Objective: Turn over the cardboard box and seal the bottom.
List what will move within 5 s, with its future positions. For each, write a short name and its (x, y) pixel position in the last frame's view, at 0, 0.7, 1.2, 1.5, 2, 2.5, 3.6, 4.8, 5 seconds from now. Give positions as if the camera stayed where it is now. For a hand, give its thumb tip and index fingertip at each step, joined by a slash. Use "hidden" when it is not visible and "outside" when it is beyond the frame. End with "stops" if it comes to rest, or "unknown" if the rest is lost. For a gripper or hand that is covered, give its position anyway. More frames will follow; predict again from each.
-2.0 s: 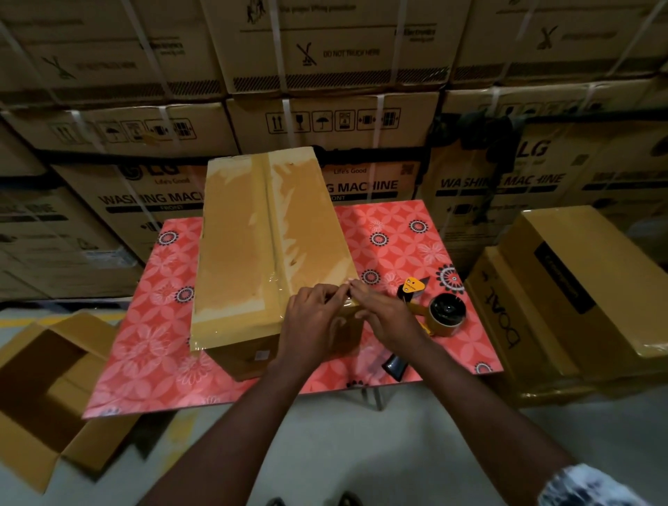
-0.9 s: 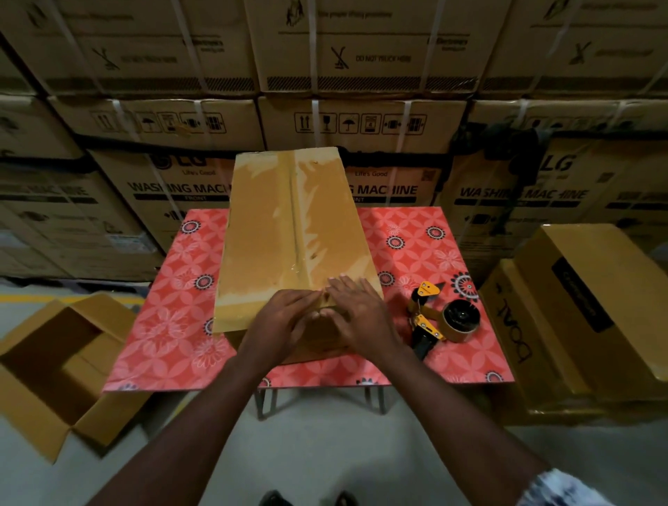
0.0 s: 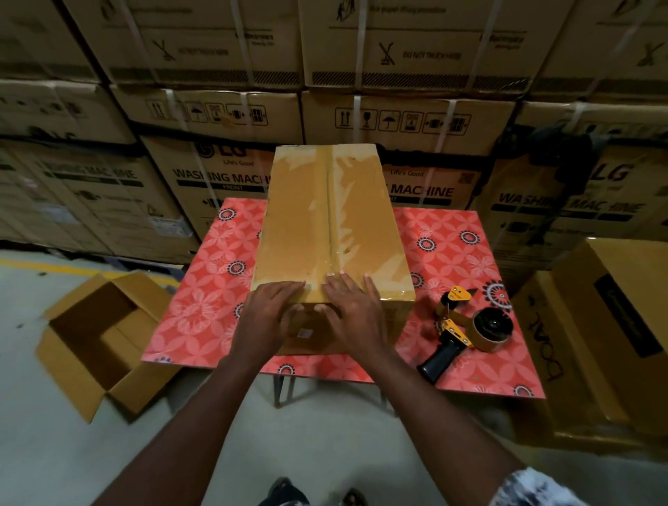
taped brown cardboard box: (331, 240) (331, 240) (331, 240) (331, 240) (331, 240) (328, 239) (304, 252) (323, 221) (322, 223)
left hand: (296, 308)/(300, 286) (269, 312)/(277, 281) (291, 337)/(266, 307) (309, 346)/(277, 312) (249, 302)/(233, 286) (258, 280)/(261, 274) (297, 311)/(267, 290) (220, 236)/(221, 238) (222, 252)/(227, 251)
right hand: (320, 306)/(324, 282) (285, 308)/(284, 278) (260, 303)/(270, 280) (264, 309)/(273, 284) (273, 318)/(279, 279) (355, 291)/(396, 272) (303, 341)/(336, 299) (375, 251)/(399, 238) (384, 237)/(409, 229)

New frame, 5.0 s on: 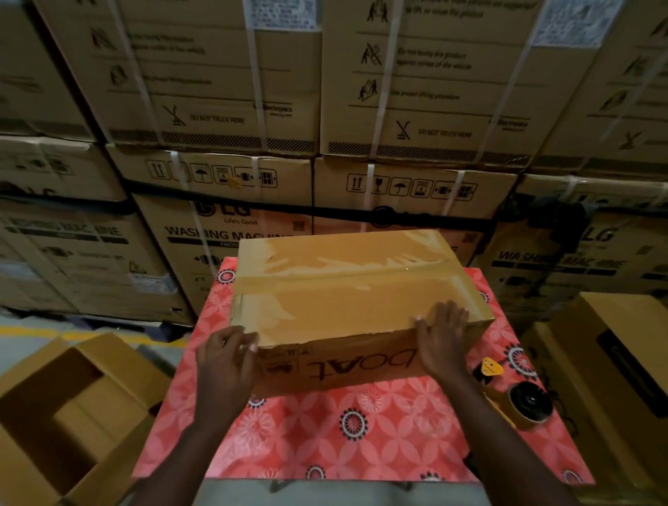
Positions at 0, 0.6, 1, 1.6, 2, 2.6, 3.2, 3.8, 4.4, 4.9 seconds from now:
taped brown cardboard box: (355, 303) (351, 301) (349, 307) (345, 304) (335, 314) (347, 317) stops
yellow and black tape dispenser: (505, 402) (505, 402) (505, 402) (505, 402) (505, 402) (505, 402) (509, 396) (344, 360) (309, 368) (293, 366)
left hand: (253, 347)/(254, 341) (247, 337)/(246, 318) (286, 373)/(276, 356) (249, 309)/(239, 297) (269, 377)/(240, 379) (294, 385)/(262, 384) (294, 386)/(259, 384) (306, 398)/(322, 370) (267, 420)/(285, 413) (244, 407)/(257, 399)
right hand: (420, 317)/(442, 305) (293, 335)/(316, 315) (309, 353)/(330, 326) (285, 391)/(302, 351) (381, 403)/(373, 363) (450, 427)/(493, 418) (472, 400)/(478, 405) (376, 389)/(381, 376) (346, 387)/(360, 380) (342, 381)/(354, 380)

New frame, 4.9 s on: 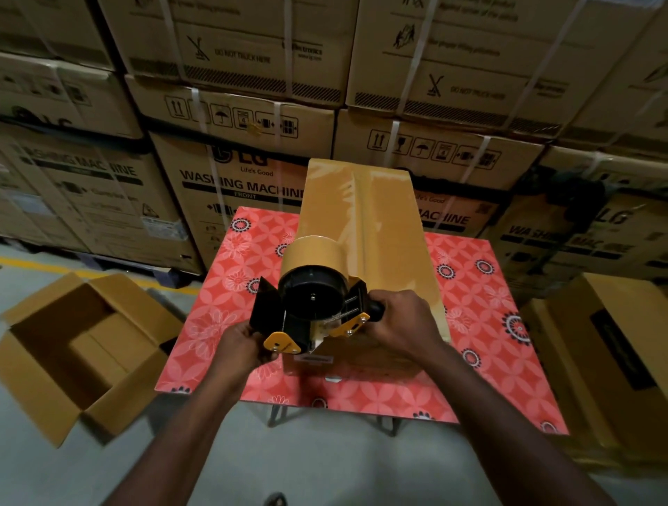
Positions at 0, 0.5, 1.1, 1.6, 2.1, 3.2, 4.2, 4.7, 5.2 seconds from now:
yellow and black tape dispenser: (311, 303) (321, 299) (324, 303) (324, 303) (391, 314) (464, 317) (496, 322) (496, 331) (468, 357)
left hand: (263, 335)/(276, 328) (264, 326)/(272, 328) (272, 330)/(276, 328) (281, 314)/(285, 303) (285, 310)/(281, 306) (346, 345)/(337, 320) (422, 366)/(422, 327) stops
right hand: (358, 318)/(369, 318) (373, 308)/(382, 307) (362, 313)/(382, 313) (368, 320)/(385, 321) (427, 326)/(437, 326) (483, 342)/(496, 343) (505, 345)/(523, 351) (516, 352)/(523, 351) (488, 382)/(507, 391)

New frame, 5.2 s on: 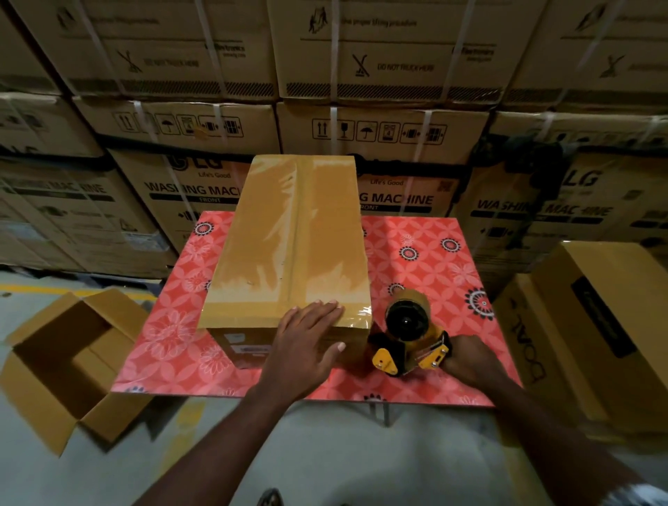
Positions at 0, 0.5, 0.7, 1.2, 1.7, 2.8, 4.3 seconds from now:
yellow and black tape dispenser: (409, 334) (433, 336) stops
left hand: (341, 341)/(340, 303) (341, 340)/(340, 303) (341, 335)/(341, 303) (338, 330)/(341, 304) (335, 314)/(340, 302) (337, 331)/(347, 304) (285, 322)/(292, 298)
right hand: (433, 358)/(452, 366) (399, 341)/(395, 352) (390, 328)/(389, 351) (372, 318)/(361, 317) (381, 311)/(386, 287) (356, 331)/(356, 298) (303, 317)/(306, 294)

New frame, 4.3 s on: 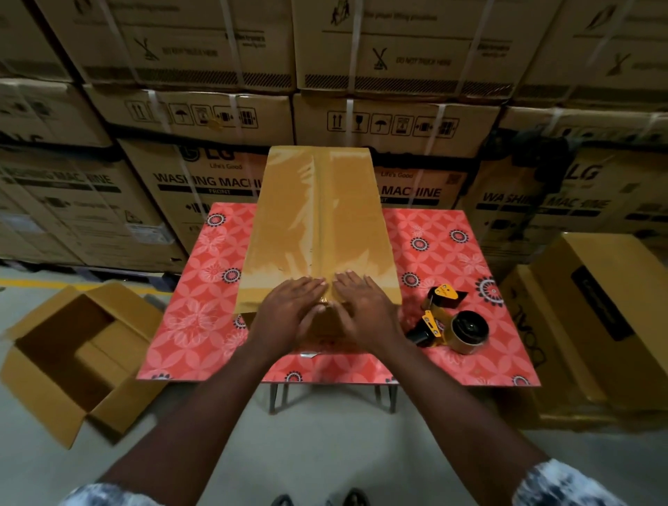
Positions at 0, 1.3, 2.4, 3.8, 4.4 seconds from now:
left hand: (318, 307)/(324, 284) (266, 299)/(272, 284) (241, 313)/(224, 284) (224, 311)/(225, 298) (247, 279)/(250, 268)
right hand: (335, 302)/(337, 280) (280, 299)/(285, 278) (269, 310)/(262, 284) (245, 314)/(258, 279) (360, 290)/(385, 269)

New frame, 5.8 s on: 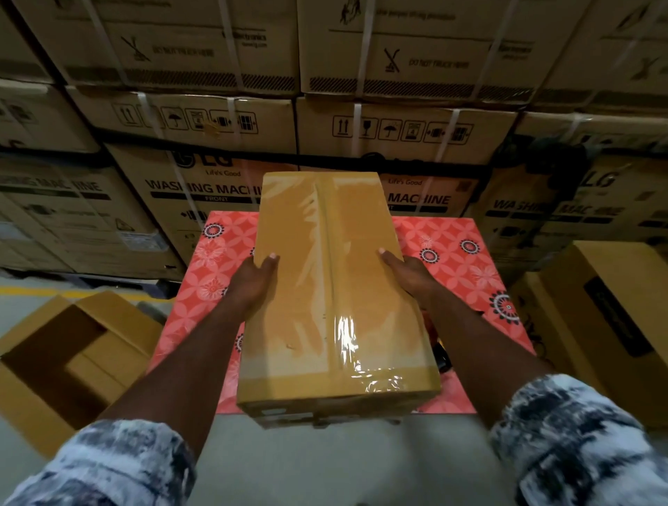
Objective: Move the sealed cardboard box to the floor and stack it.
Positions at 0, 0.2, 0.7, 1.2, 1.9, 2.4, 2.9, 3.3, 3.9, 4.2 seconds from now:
taped brown cardboard box: (331, 295) (330, 293) (325, 303) (316, 325) (423, 355) (568, 385) (618, 337) outside outside outside
left hand: (273, 251)/(267, 256) (274, 252)/(270, 253) (268, 256)/(265, 253) (250, 267)/(246, 262) (358, 290)/(346, 287) (520, 321)/(508, 322) (591, 274)/(568, 275) (663, 253)/(642, 257) outside outside
right hand: (381, 249)/(384, 259) (381, 250)/(382, 257) (378, 255)/(379, 263) (380, 270)/(379, 281) (502, 287)/(488, 301) outside/(623, 325) outside/(655, 295) outside outside outside

